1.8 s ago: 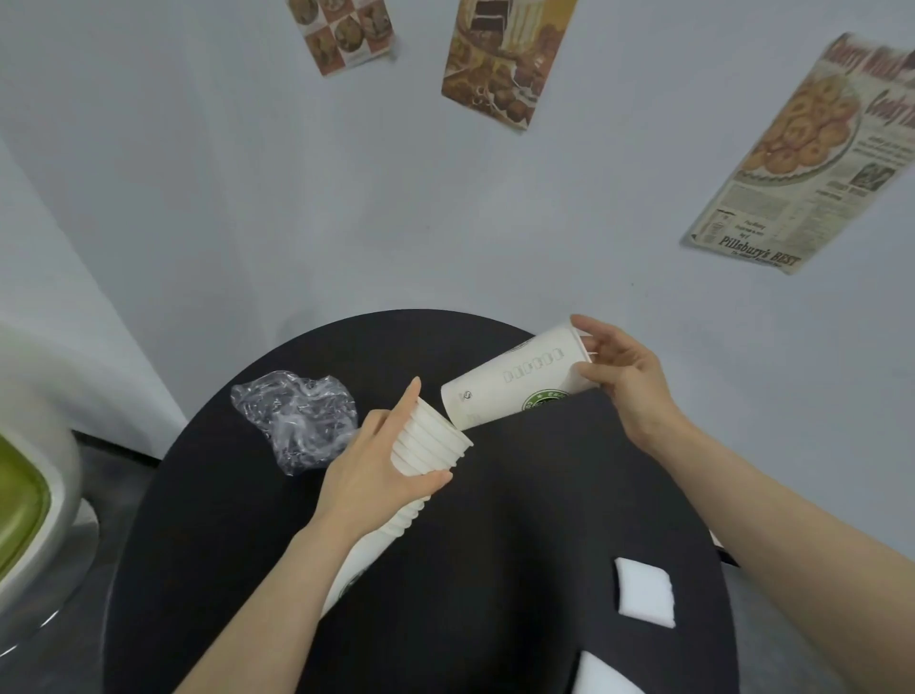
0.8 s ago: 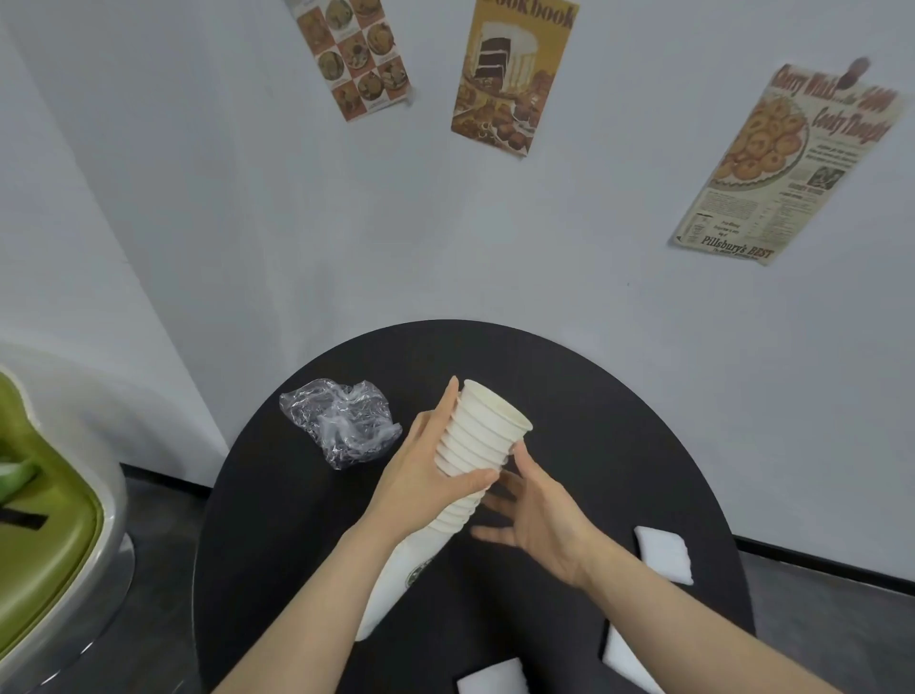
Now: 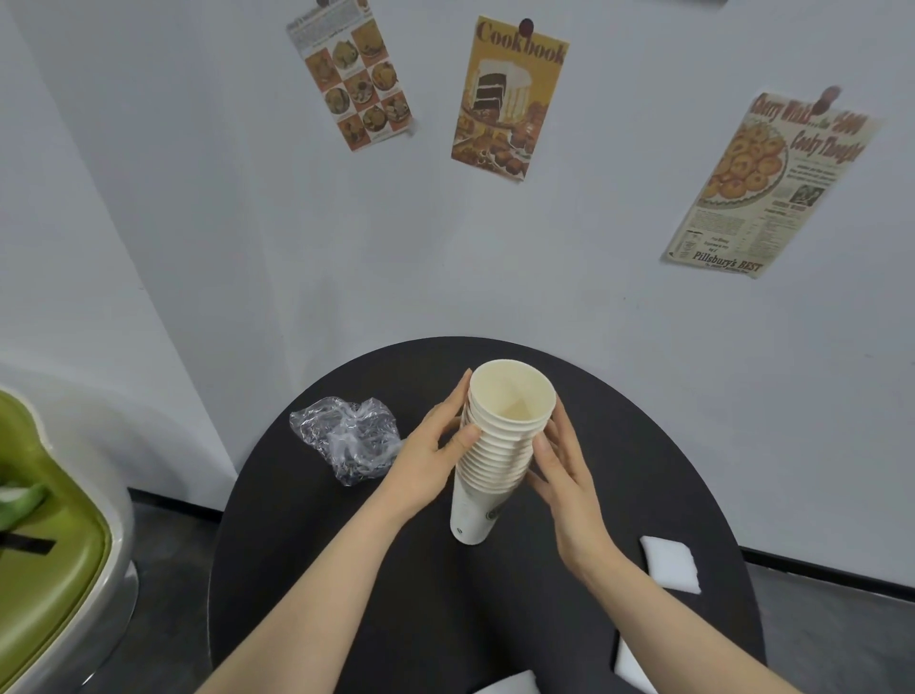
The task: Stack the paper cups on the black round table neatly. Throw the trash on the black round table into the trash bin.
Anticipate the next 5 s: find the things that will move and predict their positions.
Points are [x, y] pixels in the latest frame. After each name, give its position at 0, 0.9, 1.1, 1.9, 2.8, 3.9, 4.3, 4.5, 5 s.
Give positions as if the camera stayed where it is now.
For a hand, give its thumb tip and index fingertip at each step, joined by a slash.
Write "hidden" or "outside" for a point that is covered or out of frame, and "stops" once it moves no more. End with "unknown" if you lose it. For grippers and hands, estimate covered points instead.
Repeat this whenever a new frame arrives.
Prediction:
tall stack of paper cups: [493, 458] [495, 441] [491, 388] [434, 304] [429, 310] stops
white foam piece: [510, 685] [510, 685] [510, 685] [510, 685] [510, 685] [510, 685] [506, 692] [544, 692] outside
white foam piece: [632, 668] [632, 668] [632, 668] [632, 668] [632, 668] [632, 668] [640, 657] [673, 677] outside
left hand: [485, 423]/[472, 369] [508, 413]/[477, 357] [505, 344]/[483, 301] [435, 249]/[436, 240] [425, 280]/[401, 261] outside/[554, 653] outside/[556, 692] outside outside
right hand: [527, 434]/[543, 390] [529, 411]/[529, 375] [518, 346]/[520, 320] [448, 254]/[454, 255] [488, 309]/[502, 296] outside/[634, 618] outside/[637, 625] outside/[674, 651] outside

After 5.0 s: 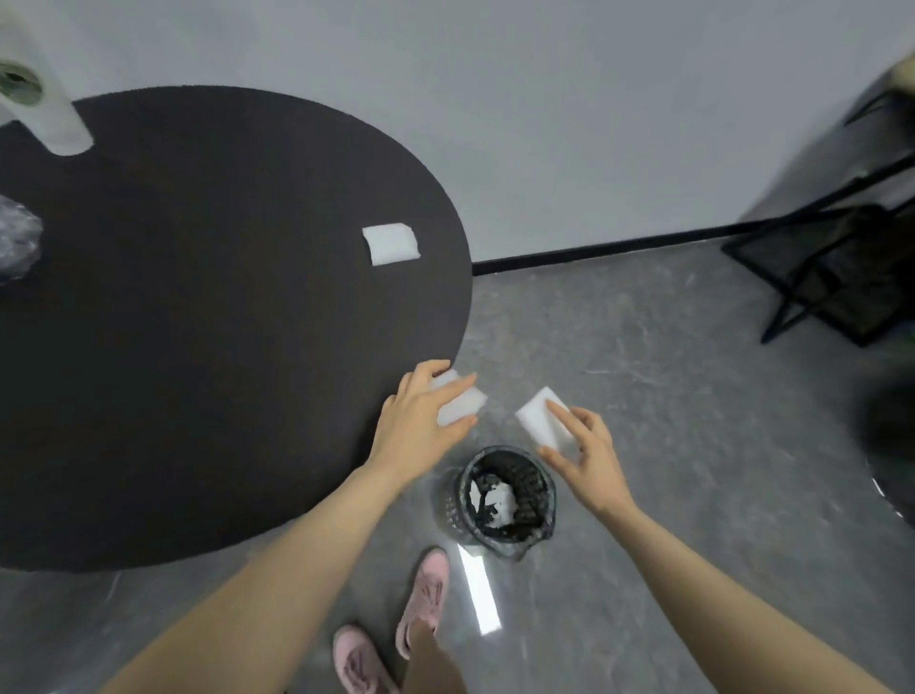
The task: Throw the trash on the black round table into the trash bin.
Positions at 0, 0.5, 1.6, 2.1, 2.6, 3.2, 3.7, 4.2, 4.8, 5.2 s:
white foam piece: [459, 399] [522, 472] hidden hidden hidden hidden hidden hidden hidden hidden
white foam piece: [545, 419] [559, 508] hidden hidden hidden hidden hidden hidden hidden hidden
white foam piece: [390, 243] [390, 243] [390, 243] [390, 243] [390, 243] [390, 243] [381, 250] [393, 280] [586, 486] [602, 549]
crumpled clear plastic bag: [17, 238] [17, 238] [17, 238] [17, 238] [17, 238] [17, 238] outside [216, 226] [473, 357] [529, 422]
left hand: [472, 415]/[473, 374] [525, 478]/[522, 446] [566, 441]/[563, 415] [446, 313]/[430, 265] [62, 293]/[15, 202] [45, 281]/outside [53, 267]/[58, 244] [200, 272]/[240, 233] [448, 392]/[494, 370] [503, 448]/[543, 428]
right hand: [538, 450]/[548, 406] [561, 517]/[567, 488] [576, 465]/[585, 427] [507, 334]/[502, 269] [310, 287]/[297, 213] [388, 269]/[353, 212] [377, 262]/[351, 219] [377, 296]/[378, 230] [563, 495]/[598, 434] [588, 556]/[611, 502]

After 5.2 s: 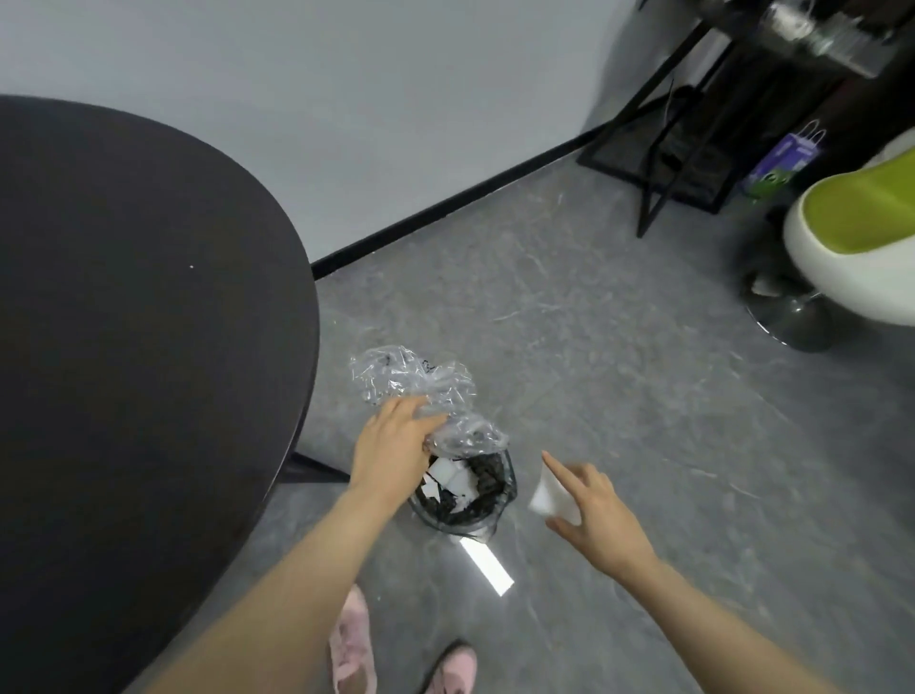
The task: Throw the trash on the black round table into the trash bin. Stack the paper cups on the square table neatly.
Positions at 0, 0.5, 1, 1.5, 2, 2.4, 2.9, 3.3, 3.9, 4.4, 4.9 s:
white foam piece: [555, 495] [473, 472] hidden hidden hidden hidden hidden hidden hidden hidden hidden
crumpled clear plastic bag: [426, 398] [408, 408] [449, 453] [489, 467] [553, 471] hidden hidden hidden hidden hidden hidden
left hand: [412, 437]/[449, 397] [400, 436]/[417, 417] [440, 468]/[453, 452] [484, 463]/[485, 442] [753, 315]/[735, 285] outside outside unknown
right hand: [543, 510]/[547, 444] [475, 480]/[476, 442] [492, 491]/[491, 455] [531, 481]/[527, 451] [770, 405]/[758, 372] outside unknown

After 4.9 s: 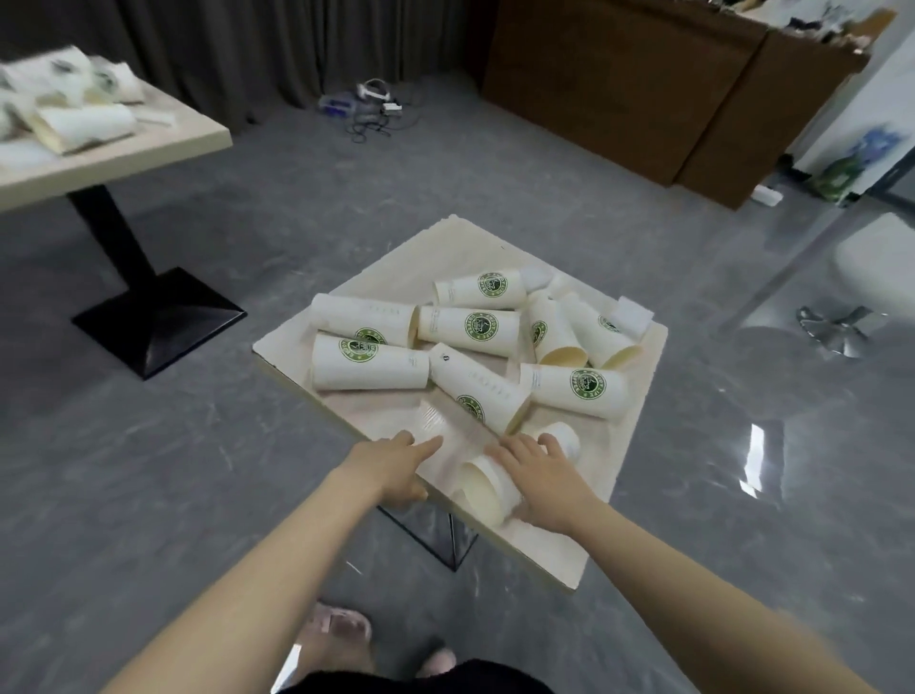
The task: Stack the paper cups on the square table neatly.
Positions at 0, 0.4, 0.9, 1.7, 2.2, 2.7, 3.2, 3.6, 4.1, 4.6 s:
white paper cup with green logo: [515, 472] [496, 460] [466, 461] [397, 452] [407, 448] [374, 438] [387, 435] [386, 443] [380, 447] [363, 431]
white paper cup with green logo: [479, 389] [479, 389] [479, 389] [479, 390] [480, 388] [495, 407] [522, 413] [513, 411] [460, 413] [403, 396]
left hand: [427, 482]/[444, 429] [438, 520]/[450, 446] [497, 489]/[461, 373] [427, 467]/[400, 371] [435, 462]/[416, 372] [395, 453]/[380, 362] [408, 452]/[397, 357] [408, 463]/[404, 366] [401, 467]/[397, 368] [382, 446]/[367, 350]
right hand: [515, 502]/[489, 444] [487, 494]/[509, 431] [464, 446]/[476, 422] [503, 421]/[496, 399] [507, 420]/[503, 400] [525, 422]/[527, 400] [559, 428]/[563, 400] [564, 411]/[564, 379] [503, 411]/[490, 379] [417, 408]/[399, 375]

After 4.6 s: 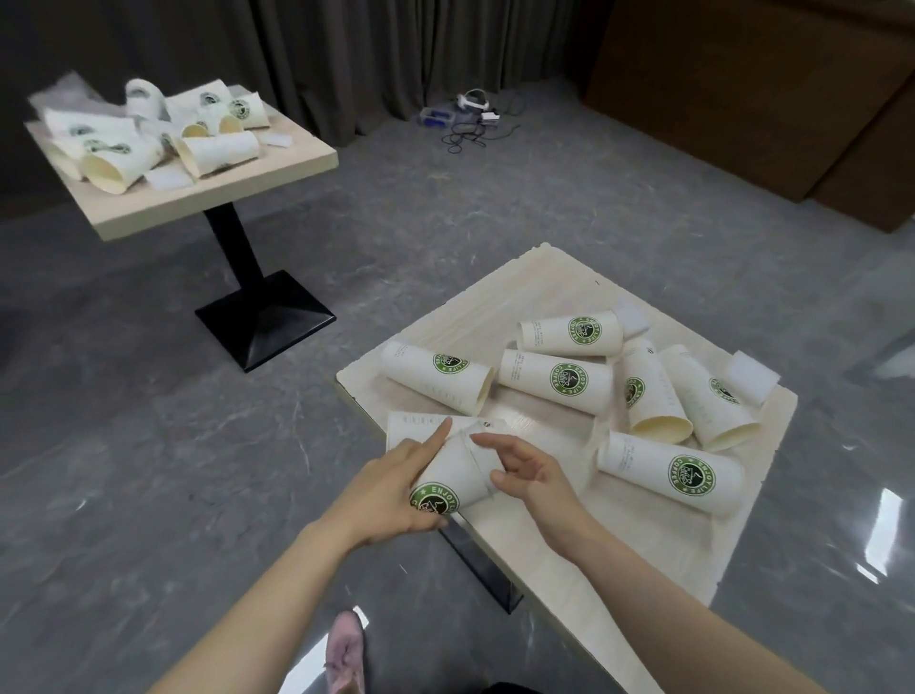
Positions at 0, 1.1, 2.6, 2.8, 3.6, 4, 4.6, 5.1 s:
white paper cup with green logo: [432, 497] [339, 447] [362, 407] [370, 416] [386, 423] [387, 413] [355, 390] [398, 379]
white paper cup with green logo: [422, 429] [424, 430] [482, 405] [507, 405] [427, 390] hidden hidden hidden
white paper cup with green logo: [437, 376] [437, 376] [437, 376] [437, 376] [437, 376] [437, 376] [444, 403] [525, 403]
left hand: [450, 517]/[445, 412] [367, 469]/[370, 373] [375, 435]/[405, 353] [384, 445]/[416, 362] [403, 449]/[431, 361] [406, 438]/[431, 349] [373, 413]/[390, 327] [414, 407]/[434, 322]
right hand: [490, 480]/[475, 443] [457, 469]/[455, 419] [494, 408]/[561, 373] [549, 406]/[600, 403] [437, 417]/[469, 419] [422, 425]/[475, 416] [452, 438]/[461, 391] [558, 420]/[582, 385]

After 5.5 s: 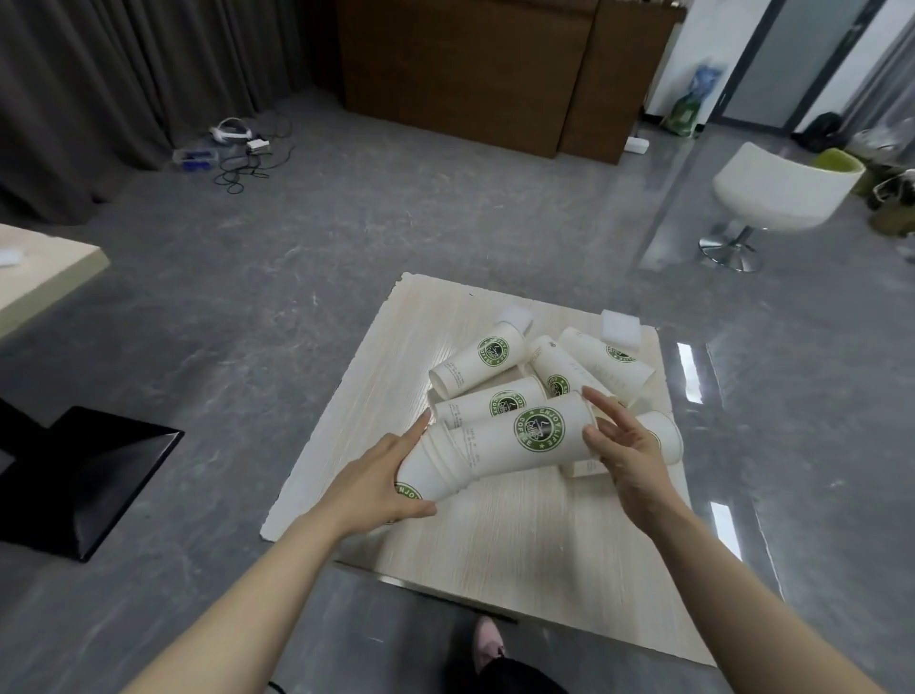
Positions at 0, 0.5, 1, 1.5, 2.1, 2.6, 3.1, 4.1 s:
white paper cup with green logo: [409, 486] [468, 486] [496, 482] [498, 473] [498, 471] [491, 478] [488, 483] [445, 456]
white paper cup with green logo: [655, 439] [655, 439] [655, 439] [622, 441] [642, 437] [603, 434] [543, 443] hidden
left hand: [438, 508]/[428, 407] [495, 508]/[489, 408] [526, 506]/[526, 413] [527, 496]/[527, 409] [532, 495]/[528, 406] [529, 492]/[517, 397] [526, 500]/[513, 399] [484, 471]/[463, 389]
right hand: [581, 432]/[579, 392] [524, 458]/[518, 421] [549, 458]/[550, 419] [651, 454]/[648, 421] [684, 454]/[681, 418] [659, 443]/[651, 394] [565, 451]/[561, 403] [533, 404]/[525, 379]

